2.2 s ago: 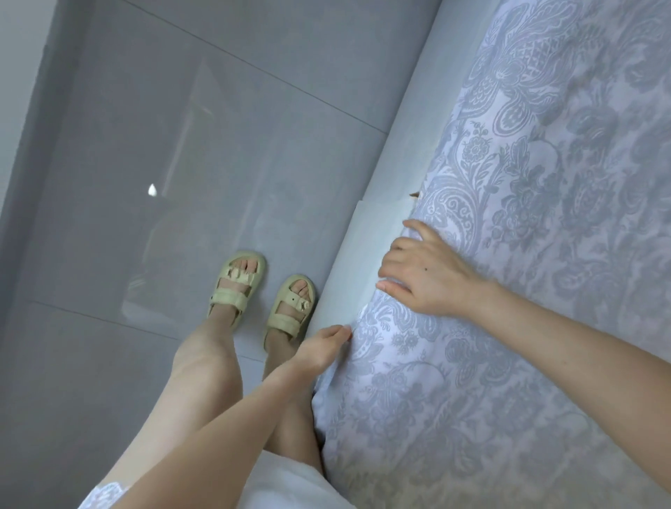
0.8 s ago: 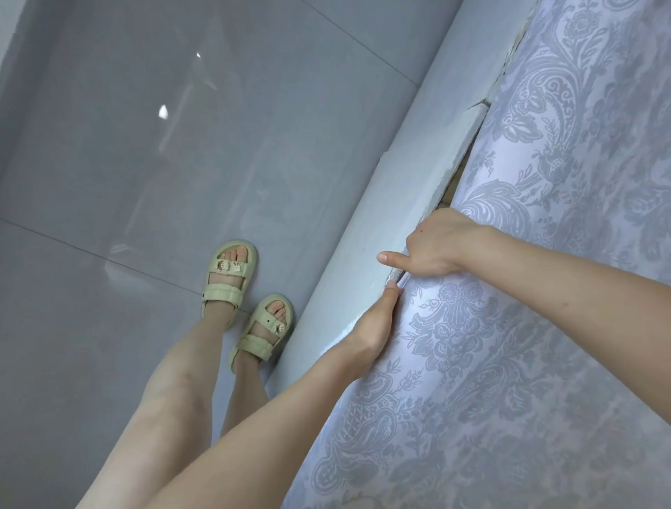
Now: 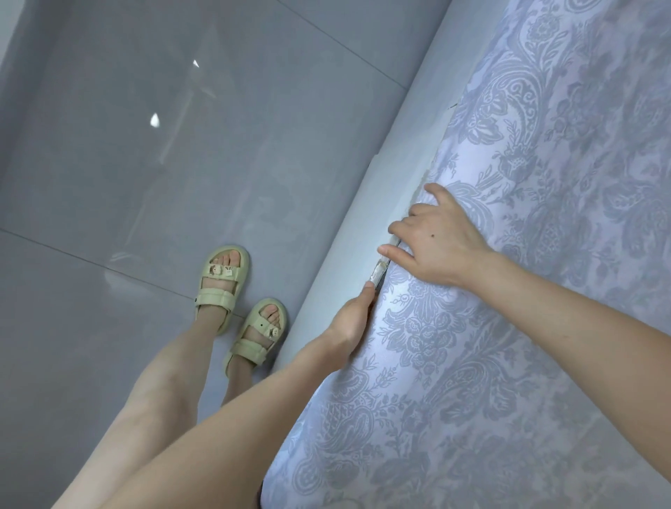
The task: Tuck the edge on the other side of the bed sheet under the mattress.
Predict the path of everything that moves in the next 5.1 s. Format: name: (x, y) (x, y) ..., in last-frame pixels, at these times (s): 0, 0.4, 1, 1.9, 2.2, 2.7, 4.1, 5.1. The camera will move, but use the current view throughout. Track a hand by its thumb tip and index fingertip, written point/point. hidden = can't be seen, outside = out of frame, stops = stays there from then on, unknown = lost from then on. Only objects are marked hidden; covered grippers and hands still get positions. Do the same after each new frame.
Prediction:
lavender floral bed sheet: (529, 252) (539, 255) (532, 331) (449, 405) (451, 406) (435, 431) (433, 441) outside
left hand: (370, 279)/(399, 303) (356, 279)/(382, 308) (296, 336)/(308, 346) (316, 411)/(346, 432) (274, 420)/(310, 437) (252, 418)/(280, 441) (288, 443)/(321, 458) outside
right hand: (381, 245)/(408, 239) (367, 239)/(388, 219) (328, 312)/(347, 307) (290, 401)/(330, 380) (280, 404)/(327, 377) (264, 417)/(307, 413) (274, 445)/(321, 432) outside

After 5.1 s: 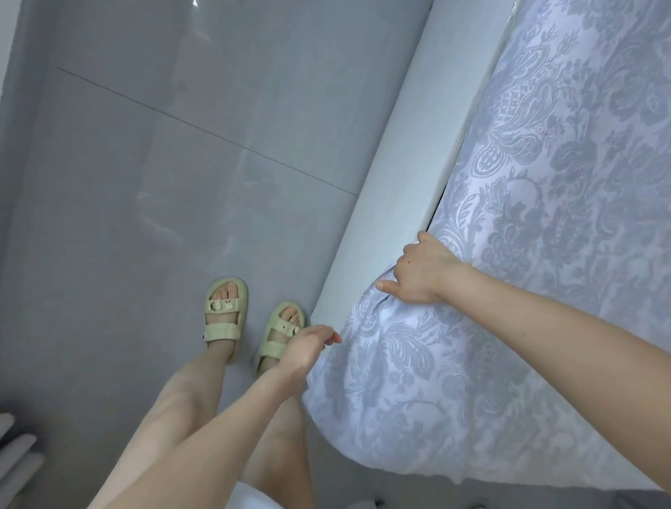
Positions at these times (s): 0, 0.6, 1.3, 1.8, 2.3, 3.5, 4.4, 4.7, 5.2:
lavender floral bed sheet: (540, 252) (531, 347) (512, 464) (518, 472) (510, 476) (519, 436) (502, 426) (500, 413) (491, 445)
left hand: (330, 332)/(341, 342) (293, 380)/(297, 400) (339, 473)/(359, 480) (362, 480)/(376, 450) (343, 482)/(356, 438) (342, 462)/(370, 417) (332, 472)/(365, 441) (337, 453)/(355, 389) (311, 461)/(348, 438)
right hand: (376, 280)/(403, 278) (363, 317)/(378, 308) (334, 414)/(370, 418) (331, 428)/(358, 397) (338, 464)/(371, 418) (400, 393)/(424, 395) (355, 367)/(411, 359) (345, 366)/(387, 356) (344, 420)/(381, 405)

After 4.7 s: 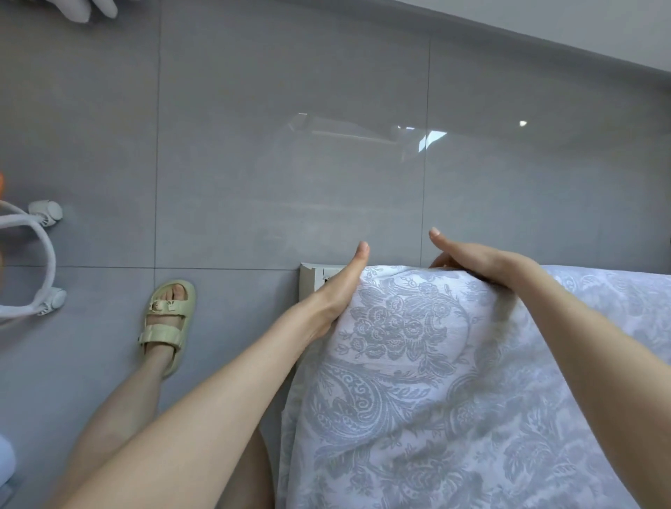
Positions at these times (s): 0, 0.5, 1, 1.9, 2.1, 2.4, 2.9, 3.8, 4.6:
lavender floral bed sheet: (482, 388) (467, 385) (465, 411) (445, 404) (453, 424) (428, 491) (427, 495) (446, 457) (461, 416)
left hand: (372, 237)/(374, 267) (311, 235)/(332, 275) (344, 320)/(387, 349) (308, 249)/(323, 273) (281, 318)/(296, 332) (263, 399)/(272, 403) (280, 479)/(293, 477) (271, 425)/(329, 427) (274, 388)/(320, 406)
right hand: (428, 230)/(426, 280) (374, 250)/(384, 291) (415, 244)/(423, 304) (379, 245)/(383, 270) (385, 246)/(388, 266) (321, 376)/(323, 371) (276, 444)/(309, 419) (264, 463)/(327, 454) (290, 433)/(306, 421)

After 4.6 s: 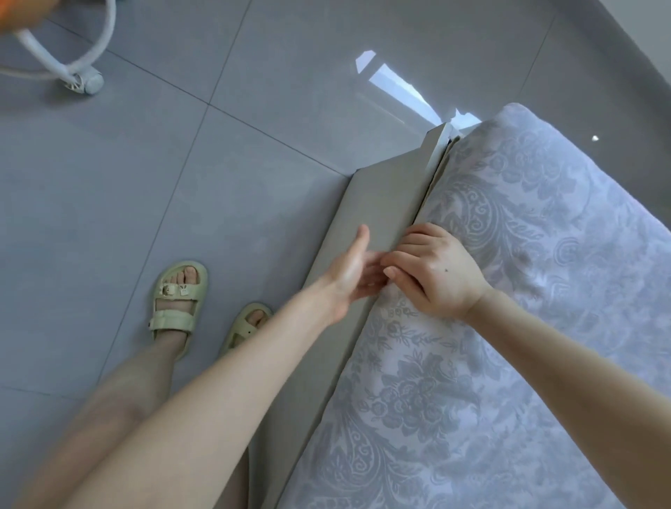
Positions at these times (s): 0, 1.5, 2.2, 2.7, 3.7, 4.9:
lavender floral bed sheet: (493, 346) (507, 357) (507, 357) (515, 365) (510, 377) (524, 355)
left hand: (360, 224)/(402, 260) (328, 326)/(330, 372) (629, 99)/(598, 123) (586, 170)/(566, 200) (610, 159)/(584, 199) (569, 131)/(520, 168)
right hand: (387, 256)/(391, 264) (381, 349)/(377, 330) outside (615, 188)/(586, 215) (582, 166)/(570, 219) (655, 144)/(585, 195)

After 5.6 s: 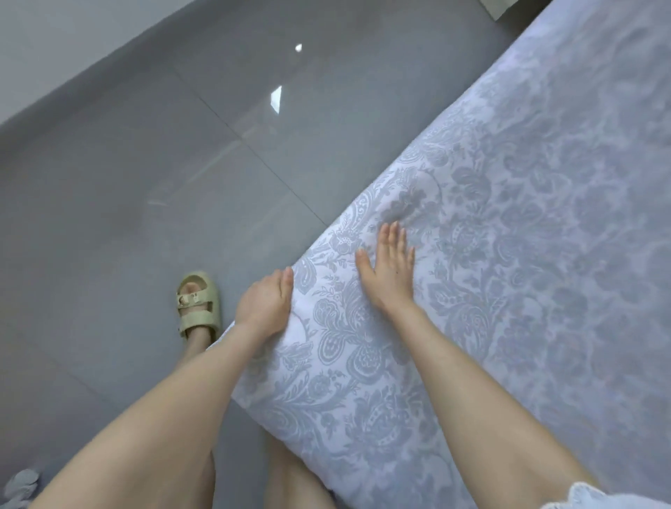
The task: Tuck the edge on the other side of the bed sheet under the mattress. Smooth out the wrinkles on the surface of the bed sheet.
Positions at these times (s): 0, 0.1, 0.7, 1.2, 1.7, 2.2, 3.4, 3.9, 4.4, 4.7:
lavender floral bed sheet: (503, 273) (522, 294) (599, 305) (599, 305) (599, 305) (599, 305) (572, 213) (551, 194) (541, 205) (511, 224)
left hand: (289, 268)/(287, 285) (289, 267)/(281, 279) (528, 349)/(497, 397) unknown
right hand: (360, 248)/(384, 224) (378, 247)/(391, 226) outside outside outside outside (587, 58)/(599, 59) (661, 77)/(666, 98) (663, 67)/(667, 84) (542, 117)/(522, 154)

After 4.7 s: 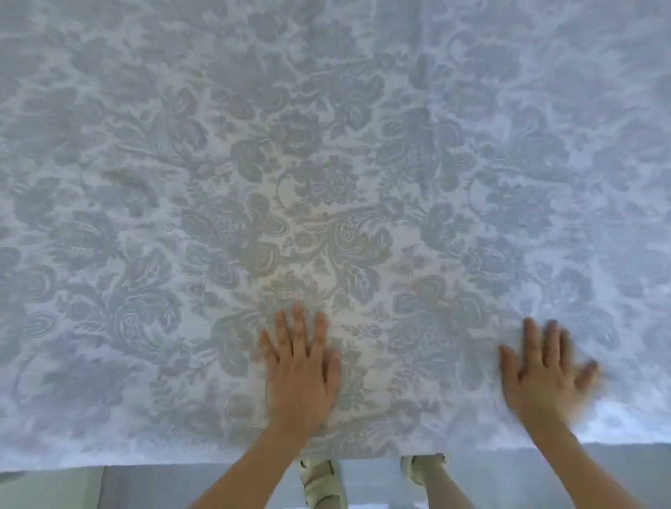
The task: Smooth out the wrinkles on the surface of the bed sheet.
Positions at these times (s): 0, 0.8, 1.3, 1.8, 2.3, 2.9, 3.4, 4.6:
lavender floral bed sheet: (335, 220) (405, 129) (386, 102) (409, 159) (471, 213) outside outside outside
left hand: (333, 347)/(317, 317) (473, 200)/(471, 184) (394, 97)/(381, 75) (419, 317)/(410, 293) (342, 341)/(314, 324) (654, 329)/(629, 292) (614, 156)/(594, 133) outside
right hand: (508, 345)/(528, 321) (625, 171)/(642, 167) (437, 86)/(446, 63) (547, 280)/(576, 275) (473, 384)/(471, 348) outside outside outside

